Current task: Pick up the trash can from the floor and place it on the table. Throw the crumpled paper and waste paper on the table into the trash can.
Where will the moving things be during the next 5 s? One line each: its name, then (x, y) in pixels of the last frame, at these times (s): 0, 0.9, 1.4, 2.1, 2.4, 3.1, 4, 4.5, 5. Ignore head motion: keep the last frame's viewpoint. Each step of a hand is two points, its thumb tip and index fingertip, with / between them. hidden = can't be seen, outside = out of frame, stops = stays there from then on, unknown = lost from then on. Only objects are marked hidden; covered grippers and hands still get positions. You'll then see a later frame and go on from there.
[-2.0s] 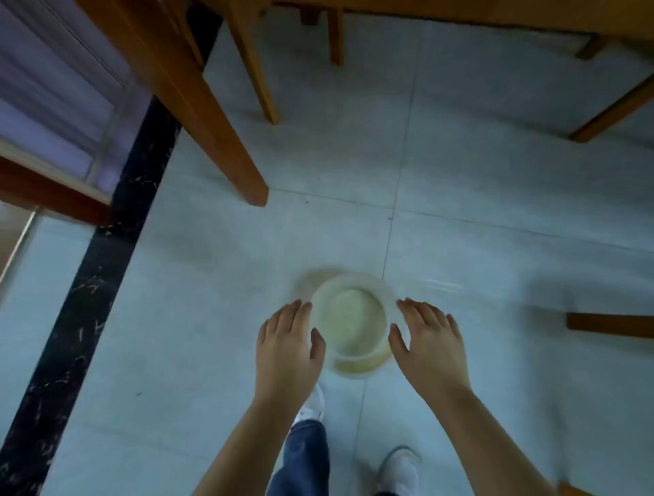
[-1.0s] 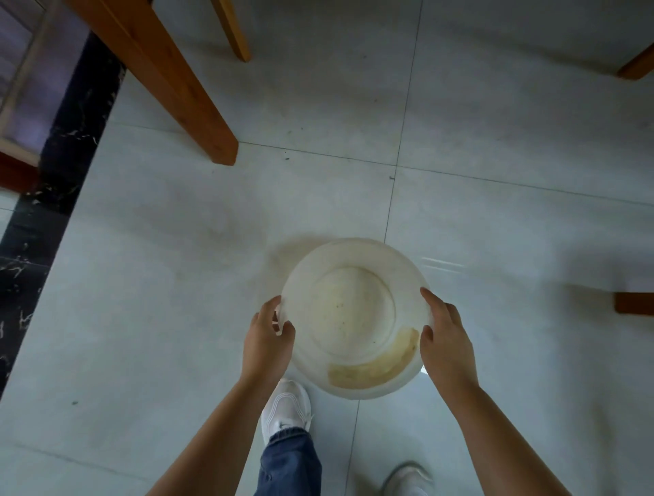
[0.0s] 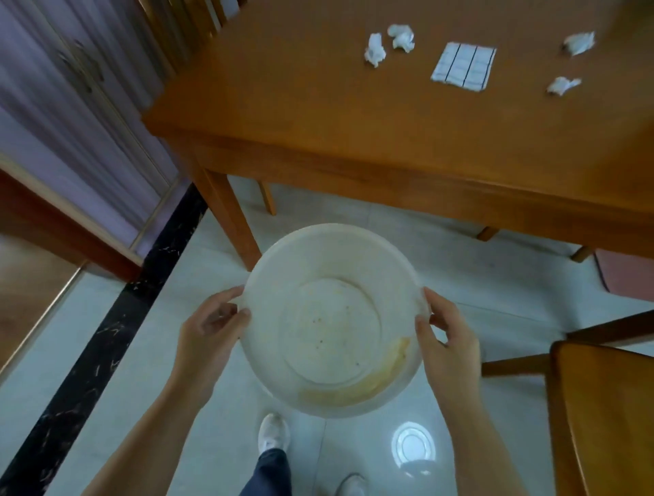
translucent plastic bucket: (333, 320) (266, 130) outside outside outside outside outside outside outside
crumpled white tissue: (375, 49) (375, 49) (375, 49) (375, 49) (375, 49) (370, 54) outside outside outside
left hand: (250, 312)/(250, 289) (103, 47)/(112, 10) outside outside outside outside outside outside outside
right hand: (419, 316)/(421, 290) (457, 105)/(468, 57) outside outside outside (371, 55)/(375, 49) outside (409, 2)/outside (394, 46)/(401, 36)

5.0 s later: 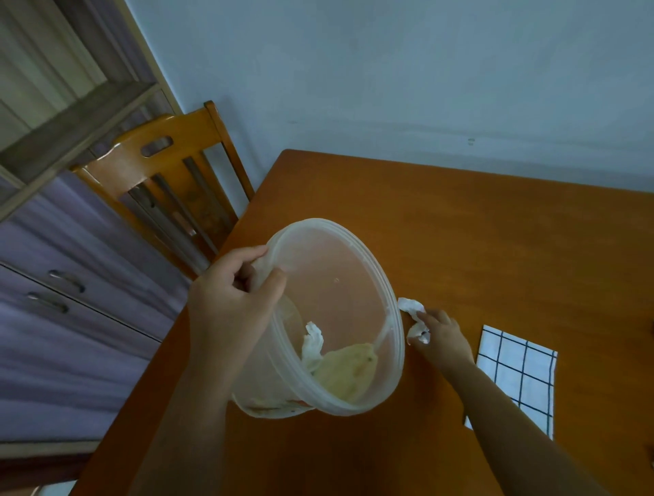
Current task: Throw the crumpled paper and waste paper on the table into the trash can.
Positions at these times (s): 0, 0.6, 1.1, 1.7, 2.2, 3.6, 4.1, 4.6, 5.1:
translucent plastic bucket: (319, 319) (329, 373) (358, 413) (453, 436) (478, 458) outside outside outside outside
crumpled white tissue: (312, 346) (321, 405) (343, 446) (448, 482) outside outside hidden hidden hidden
crumpled white tissue: (415, 319) (452, 364) (442, 394) (468, 466) (503, 490) outside hidden hidden hidden
white grid-patterned paper: (516, 380) (516, 380) (516, 380) (516, 380) (511, 393) outside outside outside outside
left hand: (280, 272)/(275, 246) (281, 317)/(278, 288) (315, 342)/(308, 306) (398, 370)/(395, 336) (417, 411)/(402, 369) (561, 437)/(555, 388) outside outside outside
right hand: (411, 334)/(419, 308) (446, 378)/(456, 366) (434, 422)/(445, 398) (528, 415)/(533, 386) (510, 409)/(508, 376) outside outside outside outside

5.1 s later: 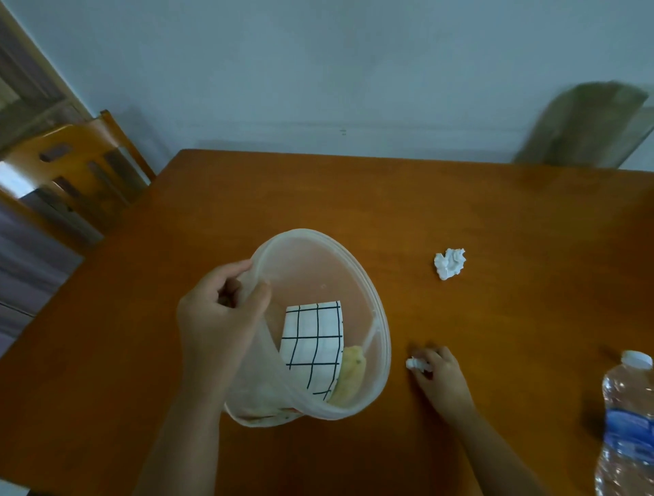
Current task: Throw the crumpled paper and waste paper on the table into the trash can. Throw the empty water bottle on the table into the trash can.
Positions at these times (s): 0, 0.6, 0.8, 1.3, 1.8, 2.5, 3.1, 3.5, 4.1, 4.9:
translucent plastic bucket: (309, 327) (311, 350) (319, 353) (360, 310) (383, 250) (387, 259) (375, 328) (415, 379) (552, 414) (560, 406)
white grid-patterned paper: (313, 346) (307, 367) (313, 369) (358, 323) (386, 261) (388, 270) (373, 343) (411, 395) (554, 434) (565, 430)
small crumpled white tissue: (419, 364) (444, 376) (439, 371) (374, 347) (401, 278) (404, 286) (392, 367) (427, 427) (564, 467) (572, 457)
crumpled white tissue ball: (450, 263) (450, 263) (450, 263) (450, 263) (450, 263) (456, 286) (489, 341) (473, 379) (497, 404) (506, 398)
blue-label water bottle: (629, 435) (629, 435) (629, 435) (629, 435) (629, 435) (629, 435) (629, 435) (629, 435) (629, 435) (615, 422)
left hand: (266, 287)/(257, 258) (283, 291)/(279, 270) (292, 293)/(288, 270) (330, 258)/(327, 235) (351, 215)/(345, 190) (348, 227)/(343, 203) (339, 274)/(335, 252) (388, 308)/(385, 280) (510, 328)/(519, 307) (517, 321)/(524, 300)
right hand: (412, 365)/(412, 349) (439, 378)/(444, 368) (432, 375)/(435, 364) (425, 323)/(425, 300) (451, 273)/(452, 260) (449, 295)/(445, 281) (476, 341)/(477, 335) (459, 379)/(462, 371) (633, 465)/outside (618, 467)/outside

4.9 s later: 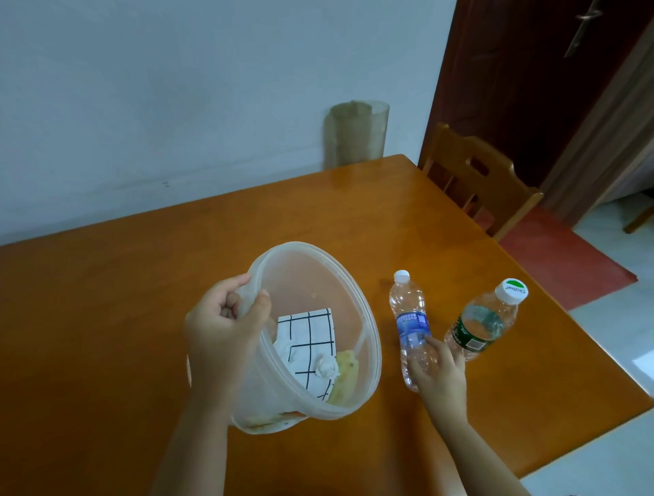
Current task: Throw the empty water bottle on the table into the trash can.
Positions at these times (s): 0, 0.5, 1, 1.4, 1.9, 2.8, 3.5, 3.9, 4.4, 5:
translucent plastic bucket: (307, 335) (301, 337) (300, 341) (316, 340) (345, 334) (354, 333) (310, 343) (294, 351) (269, 360) (225, 383)
white grid-patterned paper: (309, 350) (301, 349) (300, 357) (313, 352) (346, 347) (359, 347) (313, 350) (306, 378) (281, 388) (228, 428)
blue-label water bottle: (413, 329) (374, 295) (345, 330) (341, 347) (366, 340) (372, 339) (335, 337) (328, 349) (313, 358) (281, 378)
green-label water bottle: (479, 326) (479, 326) (479, 326) (479, 326) (479, 326) (469, 302) (377, 258) (326, 294) (297, 304) (252, 325)
left hand: (263, 291)/(256, 274) (257, 287)/(248, 268) (256, 291)/(245, 271) (276, 290)/(265, 265) (297, 281)/(288, 260) (306, 279)/(298, 258) (258, 289)/(246, 268) (233, 304)/(223, 282) (199, 316)/(186, 298) (122, 359)/(107, 348)
right hand: (408, 359)/(426, 337) (384, 347)/(394, 312) (370, 366)/(368, 332) (351, 347)/(359, 326) (424, 327)/(437, 301) (500, 282)/(520, 257) (457, 253)/(480, 237) (375, 285)/(389, 267) (335, 299)/(346, 272) (331, 348)/(328, 337)

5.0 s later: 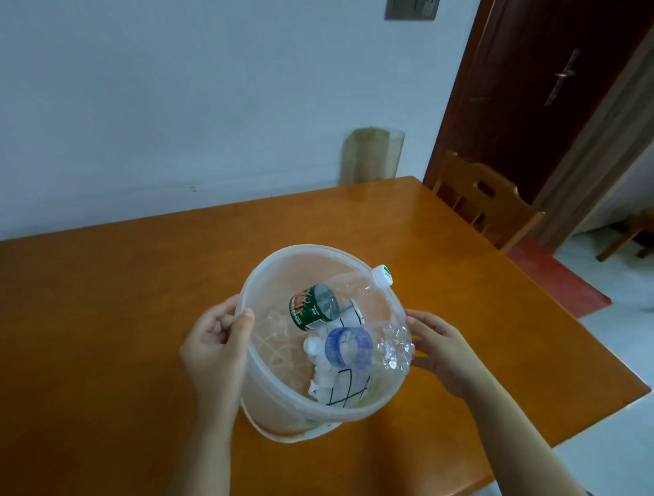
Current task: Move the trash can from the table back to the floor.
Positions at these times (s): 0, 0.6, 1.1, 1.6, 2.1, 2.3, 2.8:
translucent plastic bucket: (323, 340) (362, 401) outside outside outside outside outside
white grid-patterned paper: (343, 368) (394, 447) outside outside outside outside outside
blue-label water bottle: (353, 348) (402, 420) outside outside outside outside outside
green-label water bottle: (322, 303) (361, 360) outside outside outside outside outside
left hand: (246, 310)/(244, 297) (265, 382)/(265, 373) outside outside outside outside outside
right hand: (403, 318)/(396, 311) (453, 370)/(444, 351) outside/(520, 472) outside outside outside outside

